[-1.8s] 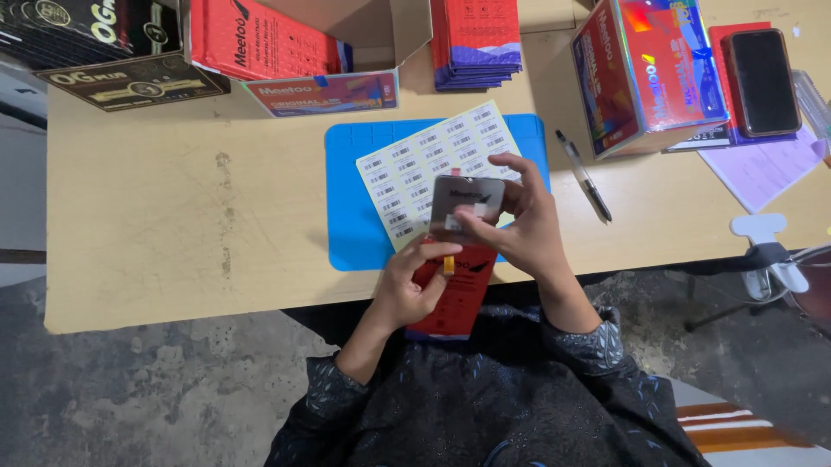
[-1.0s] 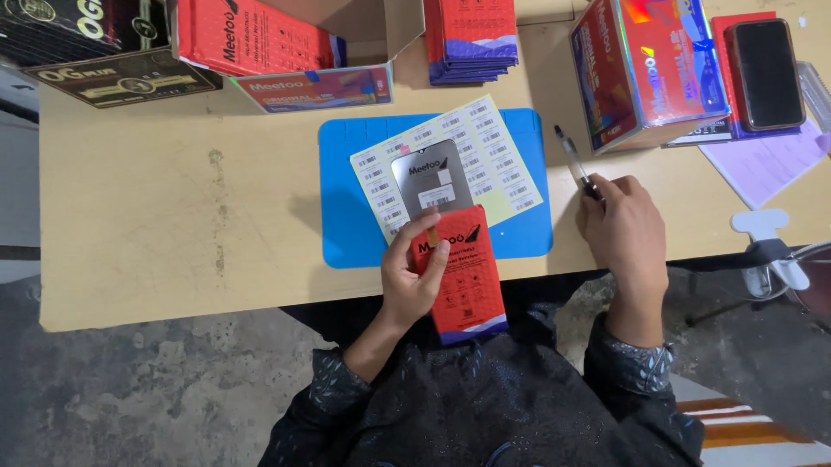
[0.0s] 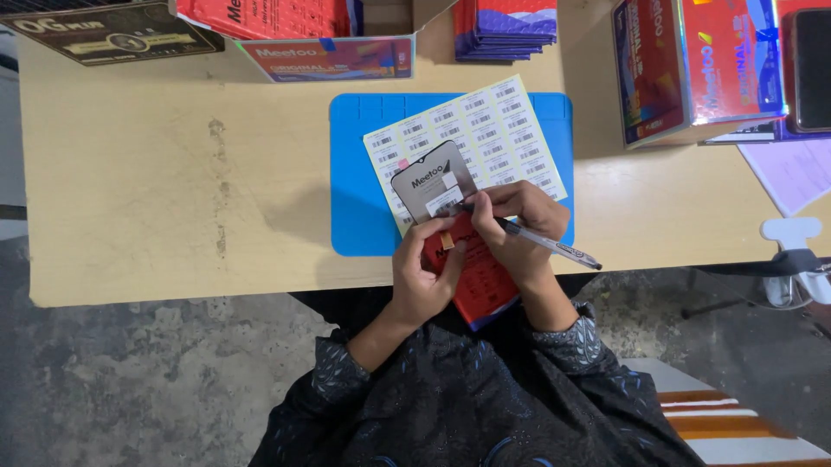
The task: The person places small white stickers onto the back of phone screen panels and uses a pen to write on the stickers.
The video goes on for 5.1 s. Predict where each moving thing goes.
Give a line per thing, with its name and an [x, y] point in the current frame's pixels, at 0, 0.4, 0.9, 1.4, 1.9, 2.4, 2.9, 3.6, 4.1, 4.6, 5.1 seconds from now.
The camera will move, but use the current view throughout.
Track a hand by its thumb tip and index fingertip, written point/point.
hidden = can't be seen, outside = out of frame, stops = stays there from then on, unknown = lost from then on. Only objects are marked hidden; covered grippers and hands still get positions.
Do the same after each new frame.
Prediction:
black and clear pen: [535, 237] [531, 239] [537, 240] [538, 241] [531, 248] [599, 172] [682, 249] stops
grey phone screen panel: [435, 184] [436, 183] [436, 184] [436, 185] [438, 185] [447, 188] [511, 219] hidden hidden hidden hidden
red Meetoo sleeve: [475, 272] [478, 268] [477, 269] [477, 269] [479, 273] [485, 294] [516, 352] [505, 313] outside outside outside
red Meetoo sleeve: [270, 16] [270, 16] [270, 16] [270, 16] [270, 16] [270, 16] [270, 16] [270, 16] [270, 16] outside [354, 115]
left hand: [463, 242]/[452, 218] [462, 244]/[452, 222] [461, 243]/[452, 226] [461, 244]/[452, 227] [462, 243]/[455, 225] [475, 256]/[452, 215] [500, 286]/[475, 200] [482, 242]/[443, 181] outside outside [298, 103]/[261, 96]
right hand: [475, 194]/[491, 217] [478, 189]/[487, 219] [482, 189]/[492, 220] [487, 189]/[496, 222] [482, 191]/[492, 220] [577, 176]/[601, 178] [544, 189]/[522, 173] [504, 264]/[492, 212] outside outside [538, 154]/[552, 99]

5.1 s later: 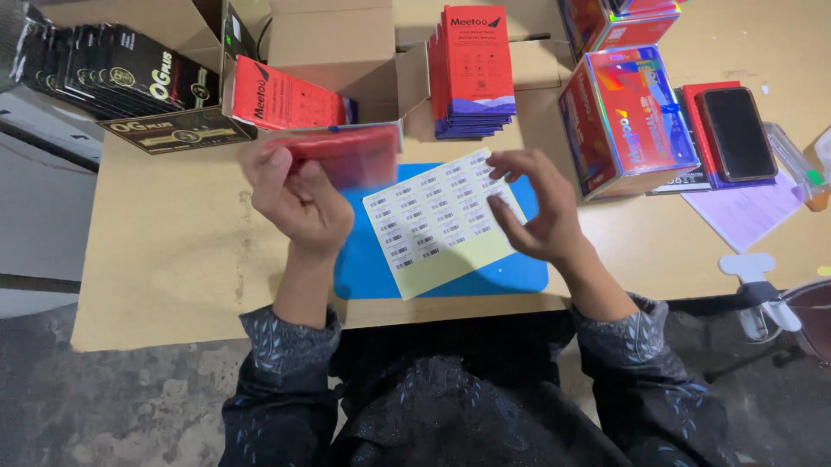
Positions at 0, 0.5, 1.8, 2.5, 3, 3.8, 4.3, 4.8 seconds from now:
grey phone screen panel: hidden hidden [475, 208] [455, 224] [463, 220] [461, 225] stops
red Meetoo sleeve: [335, 156] [439, 261] [471, 308] [460, 300] [460, 298] [458, 307] stops
left hand: [306, 162]/[282, 155] [487, 297]/[396, 200] [471, 272]/[485, 259] [452, 269]/[456, 243] [458, 265]/[466, 251] [459, 274]/[465, 259] [455, 271]/[461, 256] [452, 270]/[458, 255]
right hand: [488, 195]/[491, 155] [459, 305]/[441, 268] [502, 221]/[486, 190] [453, 277]/[454, 270] [529, 228]/[531, 220] [526, 225]/[531, 217] [523, 226]/[528, 219] [521, 227]/[523, 218]

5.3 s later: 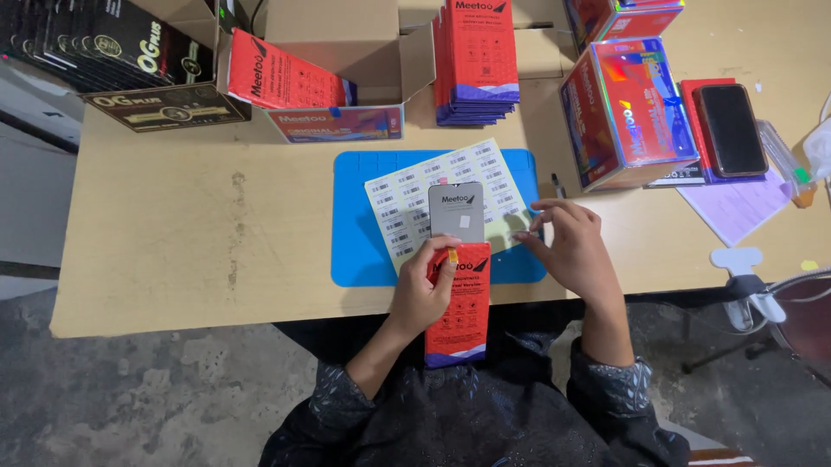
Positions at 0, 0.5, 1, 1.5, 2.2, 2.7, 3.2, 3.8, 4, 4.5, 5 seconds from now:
black and clear pen: [558, 188] [558, 188] [558, 188] [558, 188] [558, 188] [582, 248] [492, 257] stops
grey phone screen panel: [456, 213] [445, 216] [448, 218] [452, 224] [447, 219] [429, 210] stops
small white barcode sticker: [523, 233] [452, 235] [436, 236] [442, 238] [441, 233] [427, 226] stops
left hand: [453, 258]/[460, 244] [444, 261]/[454, 254] [446, 261]/[458, 253] [451, 270]/[458, 265] [447, 267]/[453, 255] [442, 259]/[441, 246] [432, 256]/[435, 244] [432, 259]/[434, 249] stops
right hand: [523, 237]/[536, 233] [460, 235]/[469, 230] [444, 237]/[451, 233] [458, 231]/[486, 181] [544, 218]/[560, 181] [528, 240]/[557, 251] [440, 223]/[456, 236] [446, 220]/[457, 241] stops

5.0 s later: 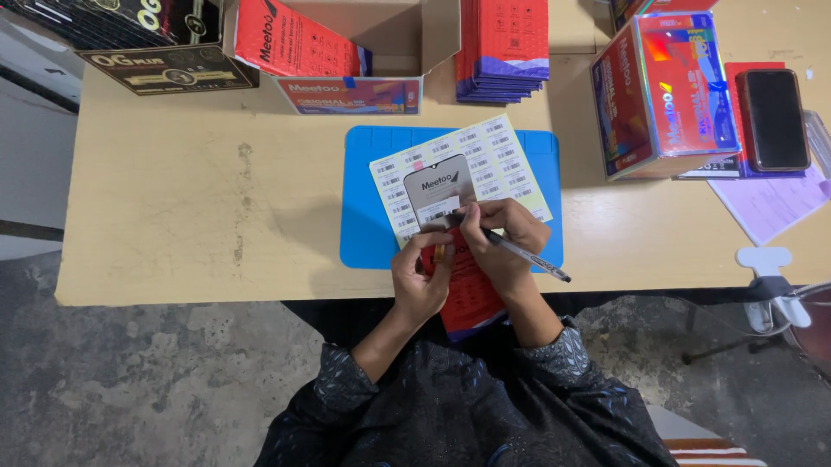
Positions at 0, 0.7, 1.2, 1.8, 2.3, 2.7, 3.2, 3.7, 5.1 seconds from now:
black and clear pen: [512, 248] [543, 193] [586, 204] stops
red Meetoo sleeve: [466, 283] [465, 289] [489, 296] [536, 9] [544, 22] stops
grey phone screen panel: hidden hidden hidden hidden hidden hidden [445, 227] [526, 240] [500, 174]
red Meetoo sleeve: [299, 42] [299, 42] [299, 42] [299, 38] [287, 14] [416, 166] [453, 222] [447, 243] [476, 271]
left hand: [447, 243]/[451, 238] [452, 247]/[453, 221] [471, 238]/[429, 173] [275, 38]/[238, 39] [243, 15]/[245, 8] [355, 137]/[320, 106] [498, 253]/[410, 174] [490, 248]/[517, 243] [476, 240]/[452, 175]
right hand: [468, 202]/[478, 229] [545, 204]/[552, 188] [500, 241]/[485, 219] outside [538, 17]/[540, 12] [489, 228]/[512, 154] [504, 284]/[502, 238] [538, 250]/[537, 243] [483, 206]/[484, 200]

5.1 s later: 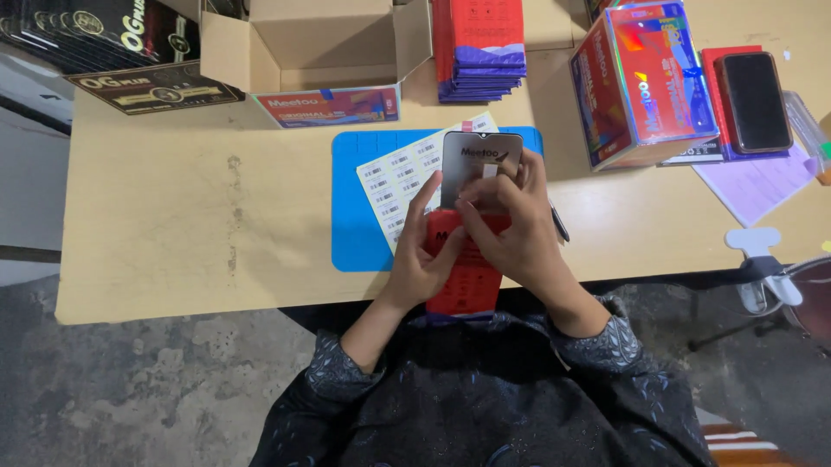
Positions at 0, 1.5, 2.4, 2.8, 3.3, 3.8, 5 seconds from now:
grey phone screen panel: [480, 170] [484, 191] [483, 193] [483, 192] [484, 193] [479, 188] [475, 193]
small white barcode sticker: hidden [522, 210] [524, 209] [523, 208] [523, 210] [518, 216] [468, 204]
left hand: [462, 236]/[433, 174] [470, 242]/[480, 227] [467, 243]/[478, 229] [468, 243]/[478, 229] [469, 244]/[480, 230] [470, 241]/[479, 228] [463, 250]/[470, 234]
right hand: [465, 203]/[465, 197] [527, 204]/[534, 203] [530, 205]/[540, 204] [529, 203]/[538, 202] [530, 207]/[535, 200] [521, 225]/[530, 217] [473, 206]/[488, 208]

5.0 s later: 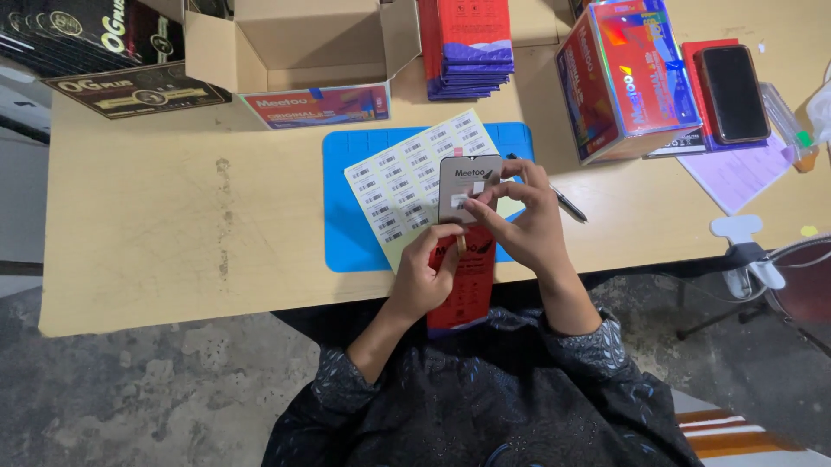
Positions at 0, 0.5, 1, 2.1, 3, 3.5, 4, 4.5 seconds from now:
black and clear pen: [561, 200] [561, 200] [561, 200] [490, 202] [445, 202] [473, 213] [486, 218] [479, 228]
grey phone screen panel: [469, 189] [471, 192] [489, 209] [414, 176] [417, 179] stops
red Meetoo sleeve: [461, 279] [462, 278] [468, 285] [448, 268] [442, 269] [448, 272] stops
small white barcode sticker: [462, 201] [469, 204] [485, 220] [419, 188] [420, 196] stops
left hand: [459, 247]/[465, 231] [457, 245]/[468, 233] [467, 258]/[481, 249] [426, 227]/[425, 211] [427, 235]/[427, 226] stops
right hand: [467, 203]/[482, 204] [487, 199]/[523, 150] [488, 227]/[493, 170] [443, 192]/[461, 193] [449, 177]/[461, 207] [461, 179]/[467, 210] [463, 180]/[470, 211] [463, 184]/[472, 216]

